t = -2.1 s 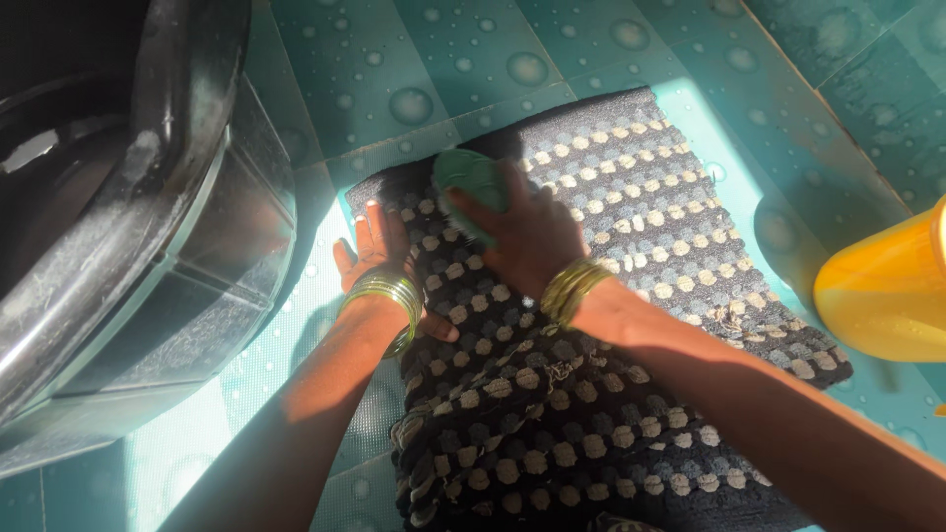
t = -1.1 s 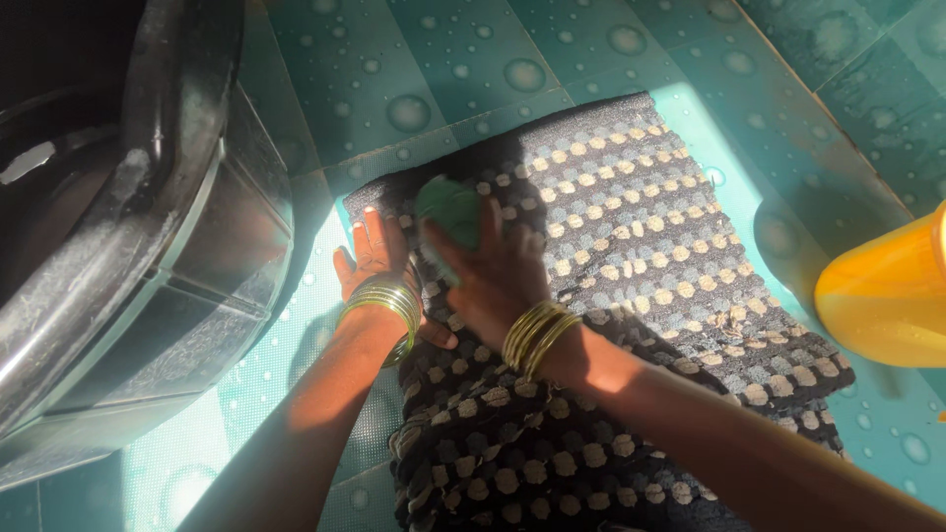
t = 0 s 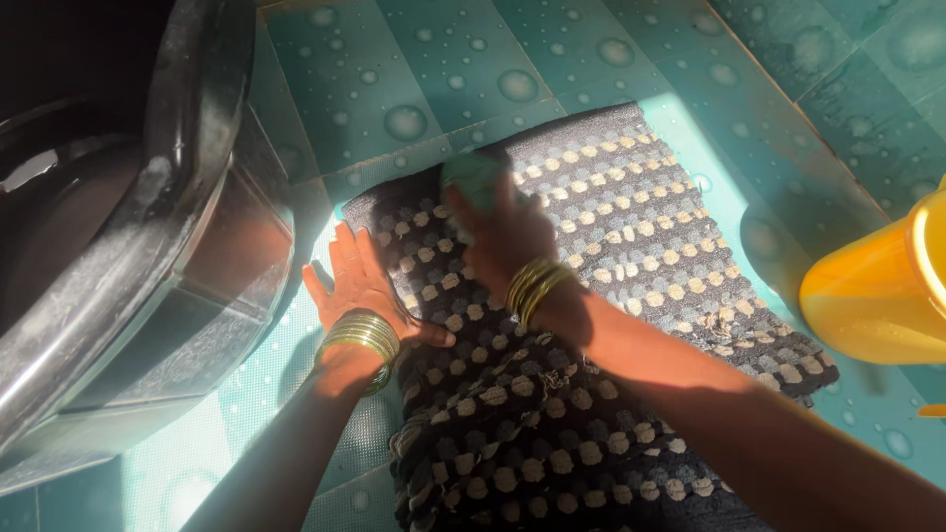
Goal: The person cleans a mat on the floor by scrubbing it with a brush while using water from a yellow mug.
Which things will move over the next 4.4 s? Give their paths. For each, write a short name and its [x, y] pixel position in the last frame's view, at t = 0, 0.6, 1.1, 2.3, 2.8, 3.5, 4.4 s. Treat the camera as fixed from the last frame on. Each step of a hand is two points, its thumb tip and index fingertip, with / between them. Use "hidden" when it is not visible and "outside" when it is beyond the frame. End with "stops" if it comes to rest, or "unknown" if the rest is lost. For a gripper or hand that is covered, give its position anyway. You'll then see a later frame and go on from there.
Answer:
green scrub brush: [479, 199] [439, 237] [524, 155] [425, 221] [503, 188] [441, 283] outside
left hand: [446, 346]/[360, 240] [445, 336]/[326, 244] [448, 335]/[346, 239] [439, 346]/[350, 243] [437, 349]/[351, 247] [428, 344]/[349, 243] [631, 150]/[631, 95]
right hand: [484, 250]/[450, 189] [464, 277]/[422, 228] [513, 197]/[487, 141] [437, 271]/[398, 219] [515, 229]/[483, 197] [456, 332]/[415, 280] [919, 310]/[916, 282]

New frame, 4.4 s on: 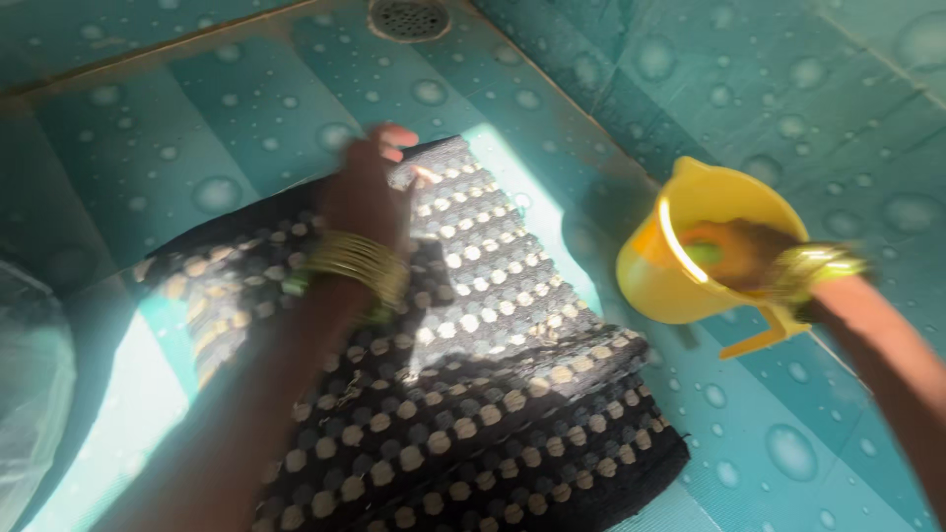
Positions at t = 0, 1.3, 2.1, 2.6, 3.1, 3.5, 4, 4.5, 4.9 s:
green scrub brush: [712, 254] [717, 144] [470, 215] [463, 190] [355, 309] [481, 219] [559, 203] [462, 274] [531, 198]
dark woven mat with dotted stripes: [417, 347] [458, 338] [422, 317] [425, 308] stops
left hand: [423, 181]/[405, 134] [401, 328]/[347, 288] [377, 259]/[327, 221] [411, 257]/[343, 223] [309, 291]/[284, 256] [303, 293]/[278, 258] [305, 291]/[276, 255] [294, 331]/[266, 295] [293, 335]/[273, 300]
right hand: [694, 260]/[691, 237] [654, 138]/[671, 63] [461, 264]/[446, 196] [454, 234]/[443, 175] [373, 360]/[335, 303] [457, 251]/[450, 191] [545, 235]/[548, 177] [439, 305]/[441, 265] [502, 213]/[516, 179]

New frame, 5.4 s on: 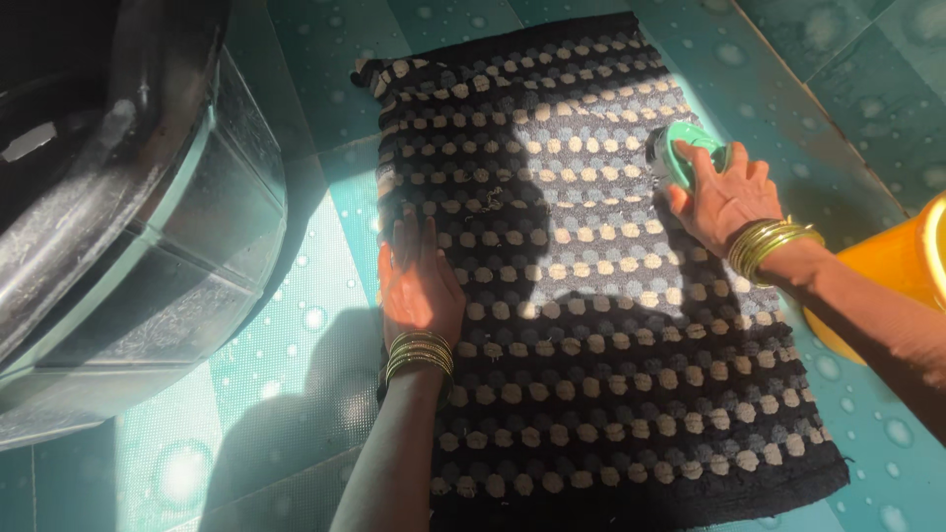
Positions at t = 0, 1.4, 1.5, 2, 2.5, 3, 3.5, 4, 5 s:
green scrub brush: [698, 166] [676, 168] [682, 166] [593, 296] [532, 380] [571, 355] [555, 311] [563, 235] [523, 172]
left hand: [436, 250]/[425, 216] [438, 258]/[428, 222] [439, 257]/[429, 221] [438, 256]/[429, 220] [438, 257]/[429, 216] [437, 256]/[430, 221] [437, 259]/[430, 222] [443, 264]/[433, 223] [415, 246]/[420, 219]
right hand: [666, 188]/[675, 142] [639, 186]/[657, 137] [641, 185]/[657, 136] [569, 335]/[560, 281] [509, 405]/[506, 351] [544, 382]/[535, 323] [525, 351]/[507, 287] [519, 259]/[506, 203] [485, 195]/[472, 140]

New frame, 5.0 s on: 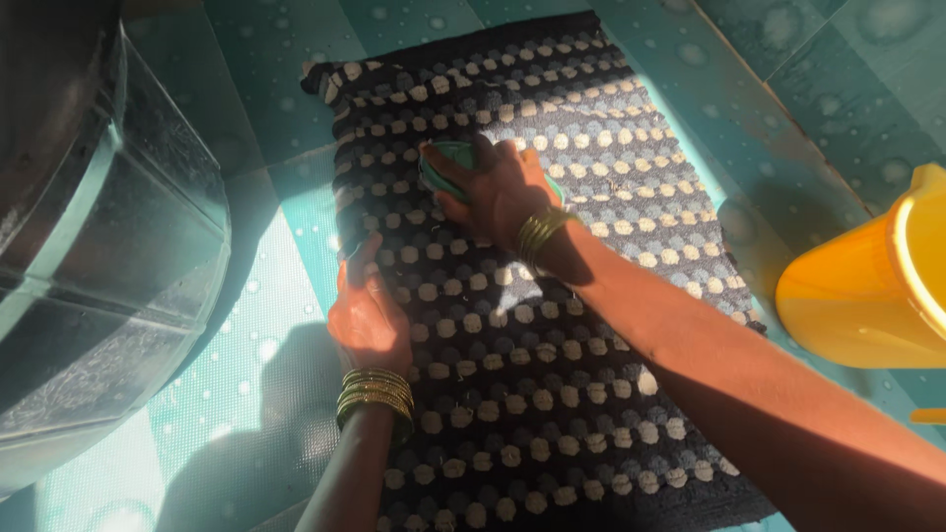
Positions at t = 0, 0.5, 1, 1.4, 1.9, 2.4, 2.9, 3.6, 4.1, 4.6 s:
green scrub brush: [480, 174] [473, 184] [454, 272] [427, 164] [569, 170] [583, 201] [562, 350] [619, 173] [589, 273] [646, 170]
left hand: [369, 261]/[376, 231] [381, 265]/[386, 235] [345, 297]/[323, 256] [345, 301]/[316, 253] [392, 313]/[402, 266] [426, 299]/[419, 259] [424, 288]/[420, 248] [413, 298]/[413, 261] [411, 300]/[414, 258] [416, 292]/[418, 256]
right hand: [443, 200]/[424, 144] [437, 219]/[422, 161] [415, 316]/[390, 252] [379, 206]/[363, 150] [533, 189]/[536, 131] [548, 220]/[545, 161] [535, 392]/[516, 329] [577, 187]/[585, 129] [560, 308]/[552, 247] [599, 184]/[617, 122]

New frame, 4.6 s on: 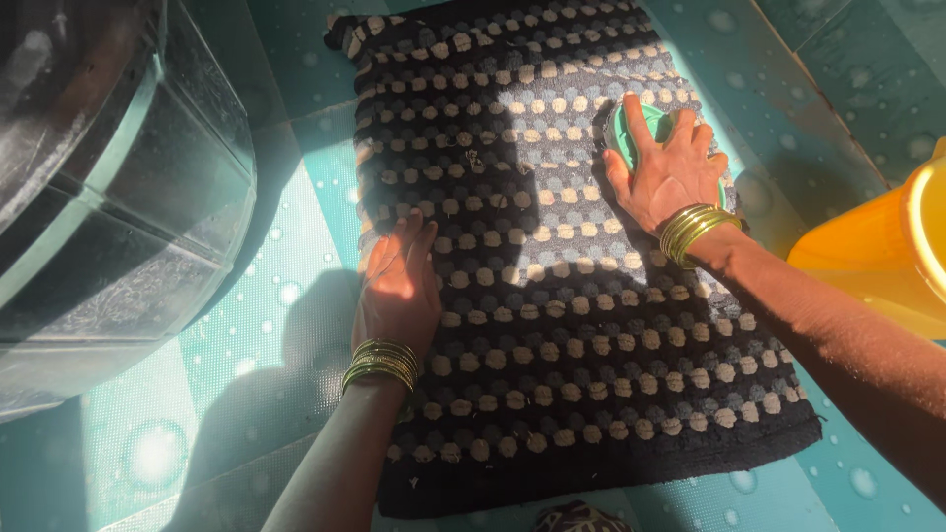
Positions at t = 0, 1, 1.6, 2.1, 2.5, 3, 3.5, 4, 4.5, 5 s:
green scrub brush: [658, 148] [660, 217] [647, 234] [520, 425] [559, 358] [581, 239] [554, 300] [647, 240] [667, 210] [598, 236]
right hand: [610, 160]/[631, 98] [626, 231]/[644, 168] [613, 246]/[627, 181] [494, 444]/[482, 367] [518, 400]/[514, 323] [544, 261]/[552, 191] [517, 326]/[500, 268] [601, 285]/[593, 222] [619, 241]/[640, 195] [564, 259]/[557, 203]

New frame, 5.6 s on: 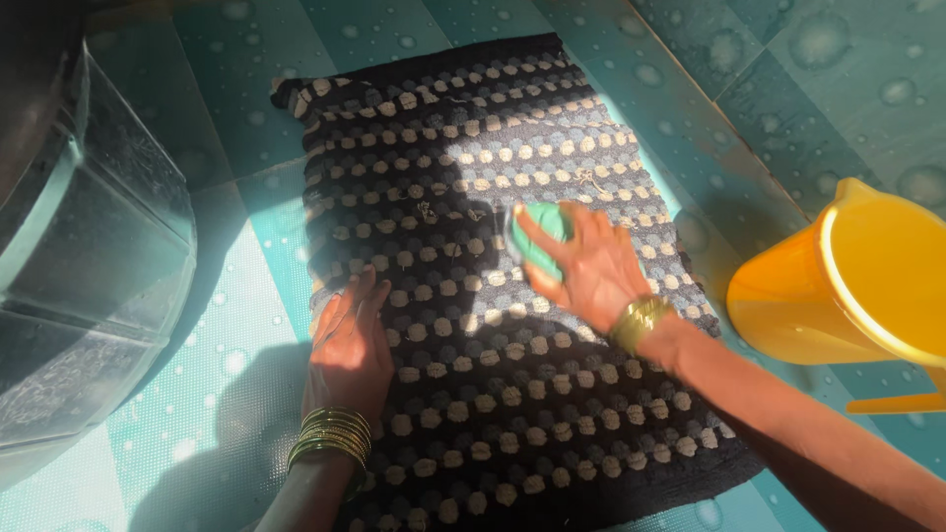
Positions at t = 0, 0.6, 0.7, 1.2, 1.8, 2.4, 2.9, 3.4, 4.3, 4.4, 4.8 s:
green scrub brush: [554, 245] [670, 258] [677, 255] [730, 289] [538, 261] [472, 236] [493, 204] [509, 189] [474, 249] [559, 209] [434, 272]
dark woven mat with dotted stripes: [511, 269] [524, 271] [520, 265] [509, 305] [467, 359] stops
left hand: [371, 317]/[380, 291] [366, 295]/[333, 300] [368, 292]/[341, 292] [362, 361]/[299, 341] [428, 296]/[348, 251] [450, 383]/[356, 279] [437, 393]/[354, 279] [443, 394]/[358, 281] [426, 364]/[337, 257] [438, 383]/[352, 274] [430, 357]/[347, 261]
right hand: [523, 264]/[511, 205] [643, 215]/[656, 209] [663, 213]/[654, 234] [678, 242]/[682, 279] [499, 289]/[526, 242] [440, 260]/[435, 212] [455, 232]/[467, 180] [469, 191]/[494, 141] [481, 279]/[483, 235] [539, 237]/[531, 176] [471, 269]/[475, 226]

